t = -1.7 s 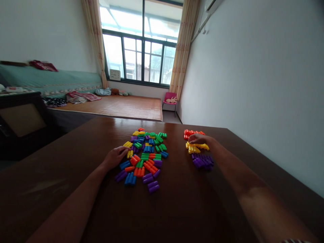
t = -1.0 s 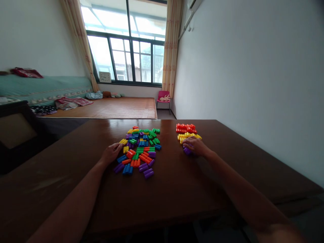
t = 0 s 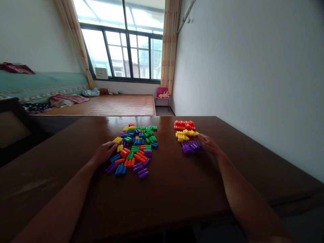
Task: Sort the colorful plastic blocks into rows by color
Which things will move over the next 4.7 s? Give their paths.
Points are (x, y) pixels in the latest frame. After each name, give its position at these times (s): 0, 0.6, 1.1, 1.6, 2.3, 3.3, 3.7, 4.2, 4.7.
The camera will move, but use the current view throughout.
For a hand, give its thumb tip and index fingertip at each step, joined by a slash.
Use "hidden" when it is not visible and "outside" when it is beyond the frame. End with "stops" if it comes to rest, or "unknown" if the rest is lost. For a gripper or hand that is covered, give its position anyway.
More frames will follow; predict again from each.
pile of mixed-color plastic blocks: (134, 146) (134, 146) (135, 146) (144, 147) hidden (145, 149) stops
purple two-tube block: (143, 173) (143, 173) (143, 173) (145, 183) (147, 187) (147, 187) (147, 187) (147, 187) (149, 177)
purple two-tube block: (138, 167) (138, 167) (138, 167) (147, 174) (148, 177) (148, 177) (148, 177) (148, 177) (150, 169)
purple single-tube block: (147, 162) (147, 162) (147, 162) (158, 168) (169, 179) (169, 179) (169, 179) hidden hidden
yellow three-tube block: (117, 140) (117, 140) (118, 141) (118, 143) (118, 143) (118, 143) (122, 147) (123, 147) hidden
purple two-tube block: (147, 153) (147, 153) (147, 153) (160, 159) (167, 165) (167, 165) (167, 165) (162, 155) hidden
left hand: (118, 145)/(119, 145) (118, 146)/(119, 146) (122, 142)/(124, 142) (139, 143)/(140, 141) unknown
right hand: (196, 137)/(192, 136) (194, 138)/(189, 141) (207, 134)/(201, 134) (205, 136)/(199, 136) (210, 136)/(205, 138) (210, 137)/(206, 138) (197, 144)/(195, 141) (152, 163)/(151, 160) (145, 182)/(146, 172)

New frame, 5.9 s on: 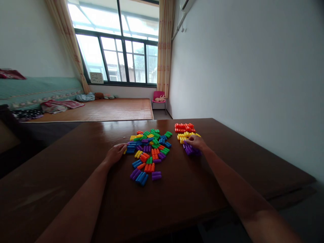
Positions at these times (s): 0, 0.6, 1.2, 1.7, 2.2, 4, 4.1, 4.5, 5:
right hand: (186, 140)/(190, 142) (187, 138)/(188, 139) (186, 138)/(185, 138) (184, 137)/(184, 136) (191, 143)/(191, 140) (181, 128)/(183, 133) (182, 129)/(183, 134) (187, 123)/(188, 130) (190, 127)/(191, 134)

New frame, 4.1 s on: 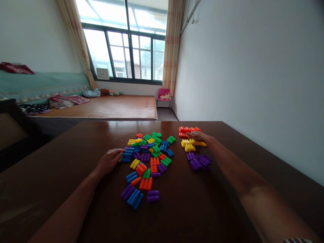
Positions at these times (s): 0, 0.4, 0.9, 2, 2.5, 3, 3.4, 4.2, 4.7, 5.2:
purple two-tube block: (161, 168) (161, 168) (161, 168) (161, 168) (161, 168) (162, 169) (163, 169) (190, 164) (208, 162) (207, 163)
right hand: (187, 134)/(189, 139) (193, 127)/(194, 135) (197, 133)/(198, 140) (140, 172)/(140, 166) (153, 161)/(153, 155) (161, 168)/(165, 164) (163, 170)/(165, 164) (197, 151)/(200, 153) (209, 167)/(204, 157) (211, 170)/(207, 163)

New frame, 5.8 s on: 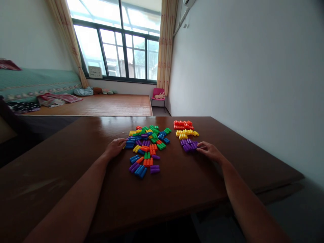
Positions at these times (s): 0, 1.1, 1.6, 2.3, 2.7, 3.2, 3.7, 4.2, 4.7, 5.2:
purple three-tube block: (146, 144) (146, 143) (193, 132) (195, 142) stops
purple single-tube block: hidden hidden (144, 136) (144, 136) (144, 136) (144, 136) (145, 134) (204, 141) (201, 148) (200, 149)
right hand: (197, 150)/(197, 147) (150, 146)/(145, 145) (193, 130)/(194, 129) (198, 139)/(199, 142) (199, 139)/(199, 140) (154, 140)/(152, 139) (144, 139)/(144, 136) (200, 141)/(204, 141) (200, 145)/(202, 147) (182, 142)/(179, 141)

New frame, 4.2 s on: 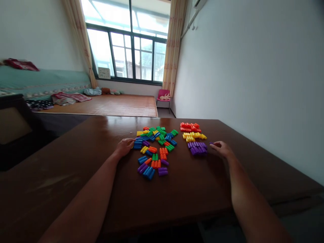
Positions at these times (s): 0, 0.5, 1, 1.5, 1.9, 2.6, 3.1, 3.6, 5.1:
purple two-tube block: (163, 171) (163, 171) (163, 171) (163, 171) (163, 171) (163, 171) (163, 171) (163, 171) (214, 147)
purple single-tube block: (213, 145) (209, 152) stops
purple two-tube block: (146, 143) (146, 143) (146, 143) (146, 143) (146, 144) (213, 147) (209, 148) hidden (207, 148)
right hand: (209, 145)/(213, 145) (208, 149)/(211, 151) (191, 145)/(188, 143) (163, 147)/(162, 146) (144, 144)/(144, 138) (214, 147)/(217, 150) (206, 147)/(211, 150) (193, 140)/(193, 143) (218, 149)/(211, 143)

